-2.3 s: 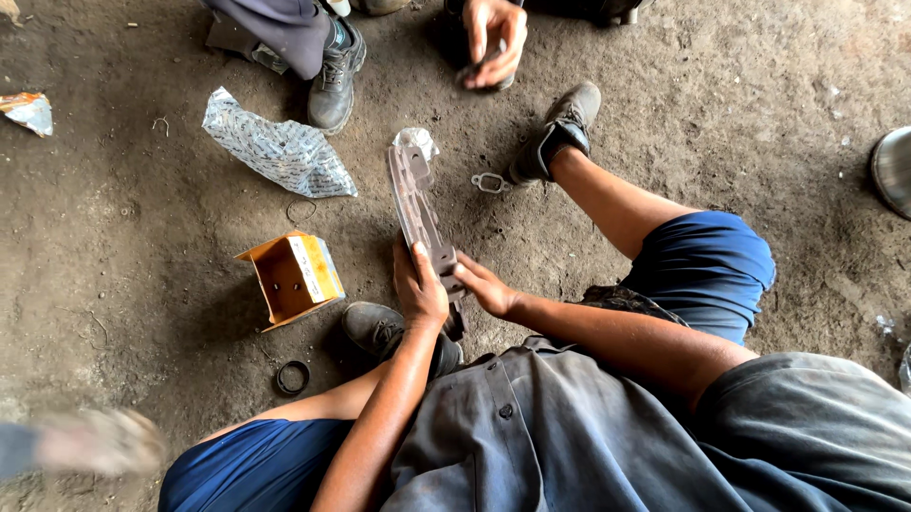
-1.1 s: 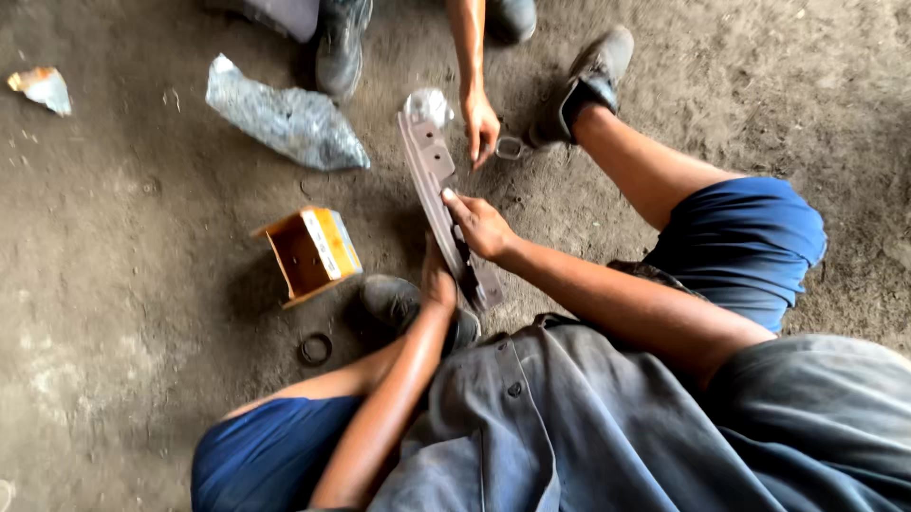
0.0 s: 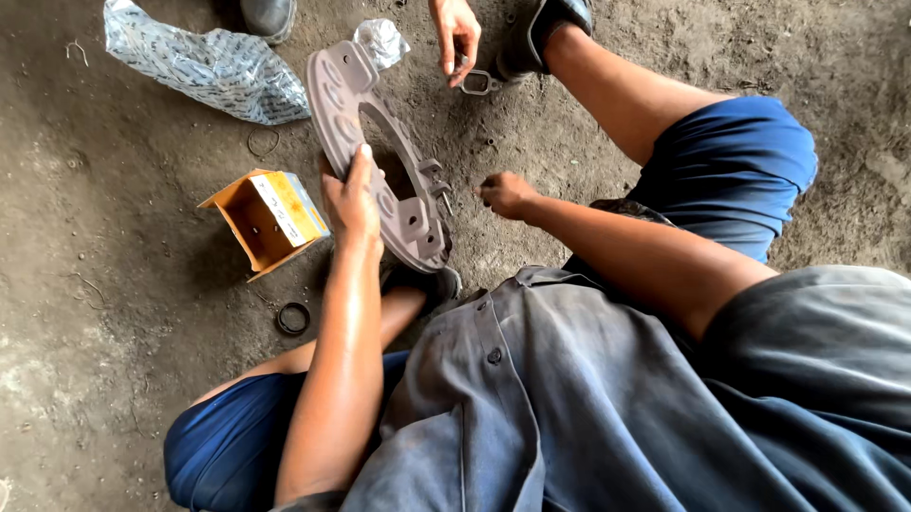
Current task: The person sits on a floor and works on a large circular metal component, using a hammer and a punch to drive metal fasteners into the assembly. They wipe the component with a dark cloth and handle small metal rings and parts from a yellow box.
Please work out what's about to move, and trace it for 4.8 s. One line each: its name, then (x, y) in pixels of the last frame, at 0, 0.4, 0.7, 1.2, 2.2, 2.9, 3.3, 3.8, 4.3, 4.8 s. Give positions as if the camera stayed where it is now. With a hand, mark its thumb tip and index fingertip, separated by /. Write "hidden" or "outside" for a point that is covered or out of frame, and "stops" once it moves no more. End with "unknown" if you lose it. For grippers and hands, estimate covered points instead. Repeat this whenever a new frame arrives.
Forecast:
large circular metal plate: (380, 156) (377, 150) (379, 143) (371, 139) stops
small dark metal part: (485, 186) (452, 209) (454, 220) (440, 203) (437, 201) (434, 197) (432, 195) (451, 209) (451, 221) (447, 223)
left hand: (362, 145)/(343, 133) (362, 152)/(348, 144) (372, 150)/(357, 140) (366, 153)/(358, 143) stops
right hand: (474, 190)/(477, 195) (452, 206)/(451, 210) (453, 209)/(450, 210) (437, 189)/(442, 202) (438, 191)/(435, 196) (431, 191)/(437, 198) (429, 188)/(438, 195) (447, 199)/(448, 203) (442, 212)/(443, 218) (444, 216)/(443, 218)

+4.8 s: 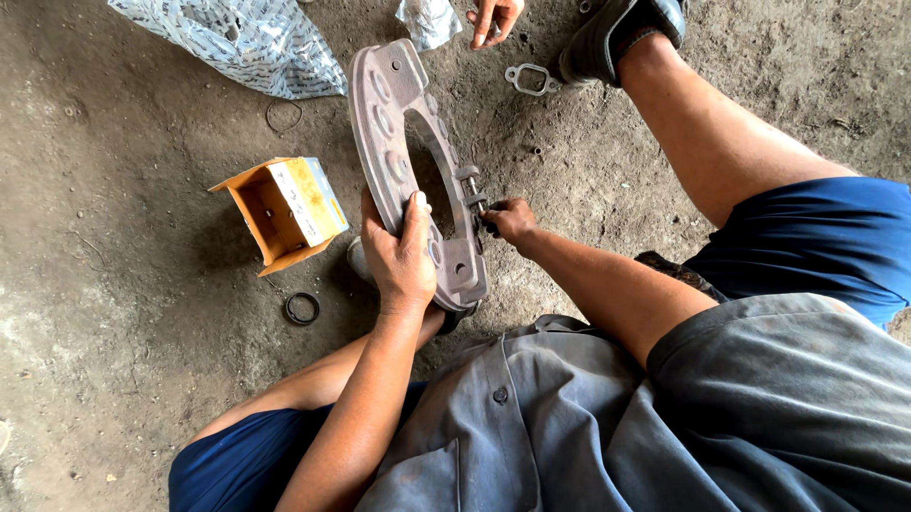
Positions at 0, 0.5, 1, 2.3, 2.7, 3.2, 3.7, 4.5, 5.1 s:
small dark metal part: (488, 222) (492, 225) (494, 227) (473, 173) (467, 63) (459, 38) outside outside outside
left hand: (418, 197)/(404, 178) (416, 196)/(401, 176) (418, 198)/(400, 178) (421, 200)/(402, 176) (428, 206)/(407, 179) (436, 197)/(412, 170) (422, 164)/(403, 145) (428, 152)/(407, 132) (431, 145)/(404, 119)
right hand: (485, 215)/(484, 215) (485, 213)/(487, 216) (486, 214)/(488, 215) (470, 158)/(480, 168) (465, 53)/(483, 49) (455, 41)/(463, 27) outside (435, 1)/outside outside

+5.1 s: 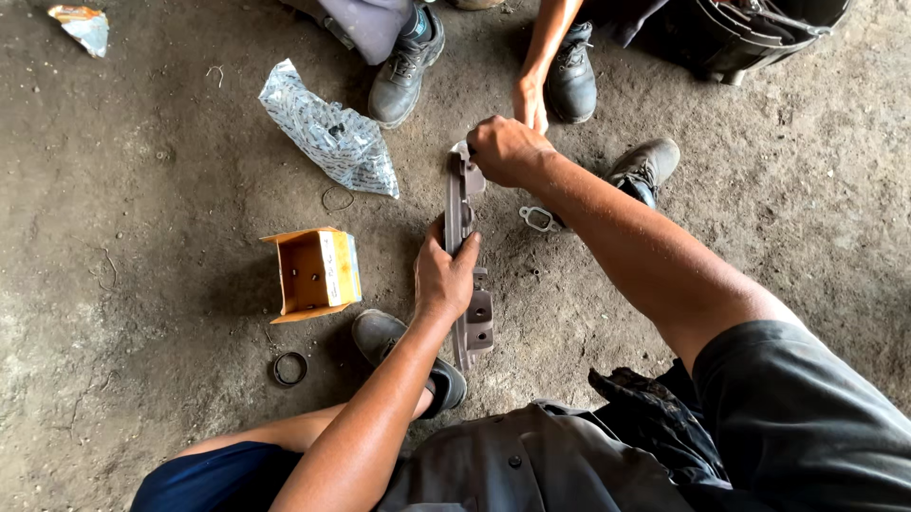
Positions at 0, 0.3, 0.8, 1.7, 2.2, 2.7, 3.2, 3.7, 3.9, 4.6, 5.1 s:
large circular metal plate: (465, 256) (467, 258) (466, 259) (477, 228) (476, 235) (474, 233) (471, 234) (475, 235) (477, 236) (472, 235) (461, 237)
left hand: (476, 236)/(454, 219) (478, 231)/(457, 216) (483, 220)/(458, 206) (476, 204)/(465, 203) (470, 205)/(462, 200) (463, 203)/(453, 196) (460, 204)/(451, 200) (468, 200)/(459, 196) (471, 202)/(462, 196) (469, 217)/(459, 199) (451, 209)/(439, 196)
right hand: (479, 149)/(491, 155) (470, 159)/(481, 153) (452, 162)/(442, 109) (469, 327)/(480, 281) (468, 340)/(484, 278) stops

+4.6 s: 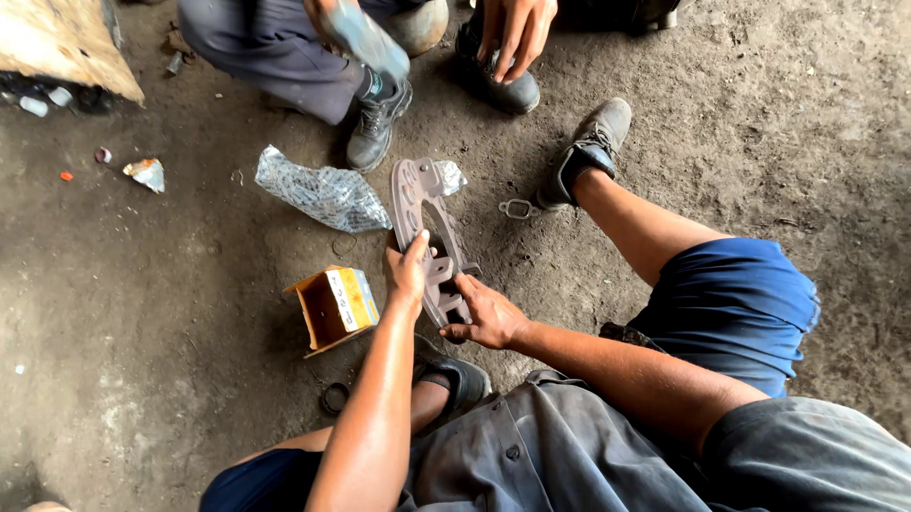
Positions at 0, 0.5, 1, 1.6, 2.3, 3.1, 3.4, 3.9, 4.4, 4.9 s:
large circular metal plate: (431, 246) (423, 251) (420, 252) stops
left hand: (424, 232)/(419, 220) (413, 230)/(407, 223) (402, 233)/(402, 230) stops

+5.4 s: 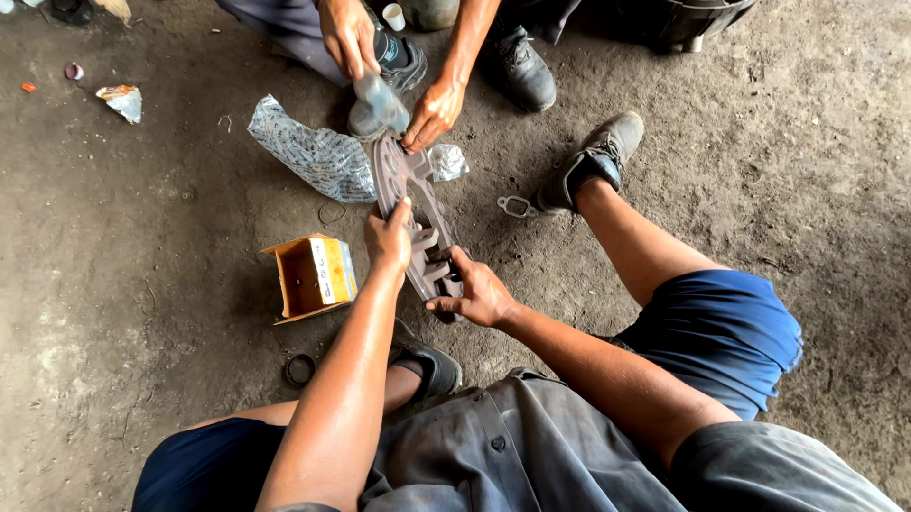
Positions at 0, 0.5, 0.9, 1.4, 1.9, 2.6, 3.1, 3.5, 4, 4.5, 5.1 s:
right hand: (429, 310)/(437, 262) (427, 309)/(436, 260) (427, 312)/(436, 263) (427, 313)/(437, 264) (427, 311)/(436, 263) (426, 312)/(435, 265) (426, 314)/(435, 263) (427, 313)/(434, 264) (426, 304)/(429, 255) (433, 306)/(437, 266) (447, 300)/(443, 270)

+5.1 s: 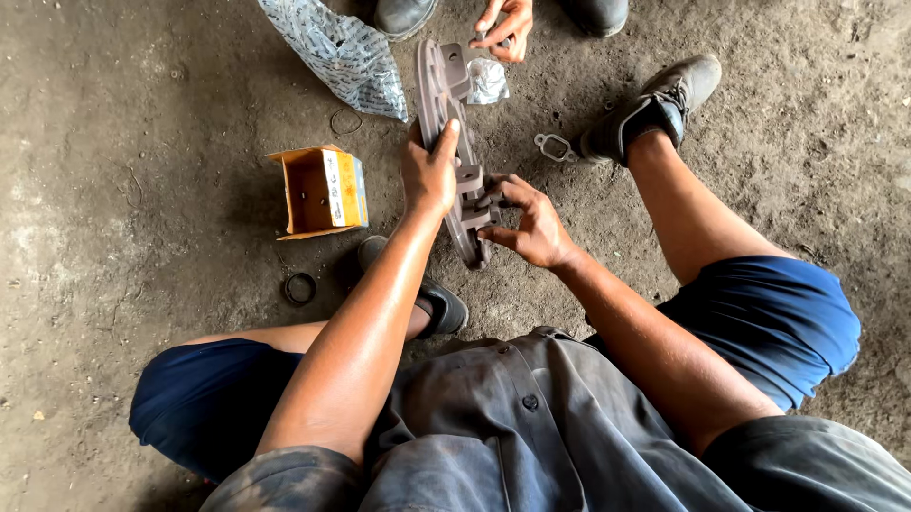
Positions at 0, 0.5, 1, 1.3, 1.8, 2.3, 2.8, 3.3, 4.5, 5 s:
left hand: (452, 124)/(450, 131) (462, 121)/(444, 116) (457, 124)/(447, 120) (445, 119)/(442, 120) (436, 117)/(435, 113) (436, 116)/(428, 112) (440, 117)/(432, 113) (411, 158)/(451, 156) (420, 157)/(461, 158) (421, 158)/(464, 162)
right hand: (482, 238)/(482, 204) (499, 234)/(479, 171) (485, 242)/(480, 161) (472, 257)/(471, 193) (478, 265)/(475, 208) (478, 267)/(477, 211) (476, 266)/(477, 212) (476, 275)/(479, 213) stops

